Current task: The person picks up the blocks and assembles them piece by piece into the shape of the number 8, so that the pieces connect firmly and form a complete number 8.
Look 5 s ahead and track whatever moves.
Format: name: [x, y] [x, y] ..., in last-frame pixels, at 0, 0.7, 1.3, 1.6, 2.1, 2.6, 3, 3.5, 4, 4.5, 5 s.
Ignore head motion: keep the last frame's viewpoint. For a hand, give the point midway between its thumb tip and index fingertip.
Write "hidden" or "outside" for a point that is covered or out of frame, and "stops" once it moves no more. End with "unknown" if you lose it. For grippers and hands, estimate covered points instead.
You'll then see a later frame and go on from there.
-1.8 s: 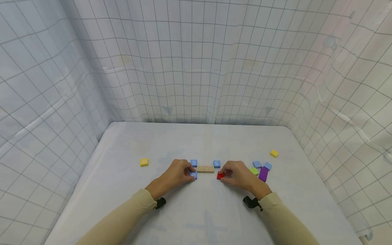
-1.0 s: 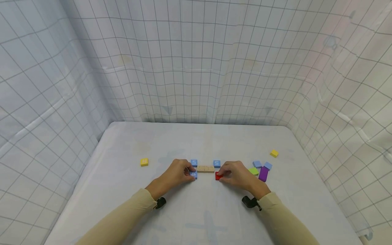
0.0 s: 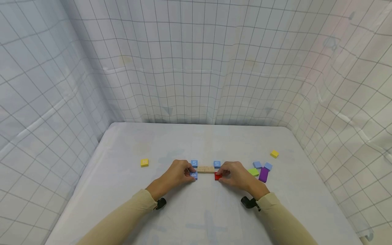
right hand: [212, 178] [212, 178] [212, 178] [212, 178] [214, 176] [234, 166] [250, 164] [250, 166] [249, 165] [248, 164] [243, 163]

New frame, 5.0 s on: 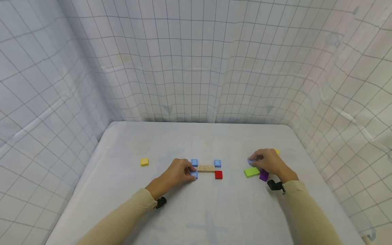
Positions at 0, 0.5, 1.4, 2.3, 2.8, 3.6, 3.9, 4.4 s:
light blue square block: [252, 161] [245, 162] [237, 165] [233, 171] [231, 175] [229, 184] [227, 185] [225, 186]
right hand: [244, 162] [238, 162] [230, 166] [226, 172] [225, 177] [222, 185] [221, 187] [219, 188]

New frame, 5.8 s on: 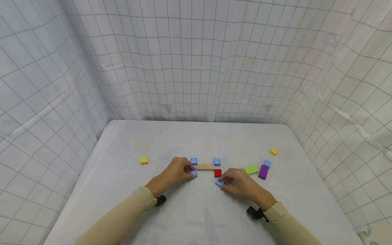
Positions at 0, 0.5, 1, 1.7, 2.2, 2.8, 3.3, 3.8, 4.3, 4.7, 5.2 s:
right hand: [214, 185] [213, 185] [213, 184] [213, 184] [213, 184] [214, 184] [218, 181] [227, 175] [238, 171] [241, 171] [235, 174]

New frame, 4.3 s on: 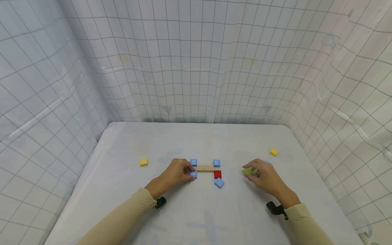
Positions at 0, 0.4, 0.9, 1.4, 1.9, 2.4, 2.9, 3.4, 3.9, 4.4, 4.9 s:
yellow square block: [143, 162] [143, 162] [143, 162] [143, 162] [144, 162] [144, 161] [147, 164] [156, 170] [165, 175] [177, 182] [186, 187]
left hand: [188, 175] [189, 175] [188, 175] [183, 172] [161, 162] [142, 162] [143, 165] [152, 171] [161, 177] [171, 183] [180, 187]
right hand: [238, 172] [240, 172] [235, 175] [217, 183] [212, 186] stops

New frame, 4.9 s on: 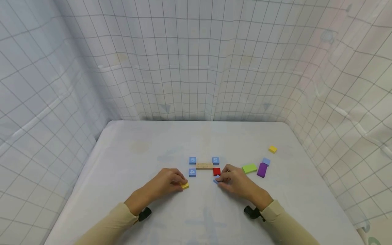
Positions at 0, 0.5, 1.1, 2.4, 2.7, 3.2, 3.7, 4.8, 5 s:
yellow square block: [185, 184] [190, 184] [192, 182] stops
right hand: [212, 184] [212, 184] [212, 184] [212, 184] [212, 184] [212, 184] [212, 184] [218, 178] [224, 174]

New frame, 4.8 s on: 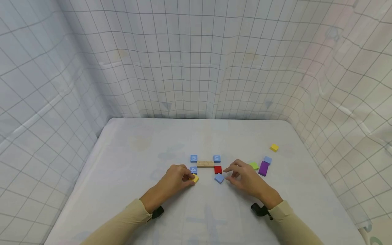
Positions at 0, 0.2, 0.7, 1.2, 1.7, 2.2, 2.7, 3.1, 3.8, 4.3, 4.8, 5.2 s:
lime green rectangular block: [254, 166] [253, 166] [250, 166] [249, 168] [244, 174] [237, 183] [230, 188] [224, 190] [213, 191] [208, 189] [206, 185] [206, 183]
right hand: [219, 176] [225, 173] [241, 168] [243, 169] [238, 175] [232, 185] [226, 191] [219, 193] [209, 194] [204, 192] [203, 189] [203, 187]

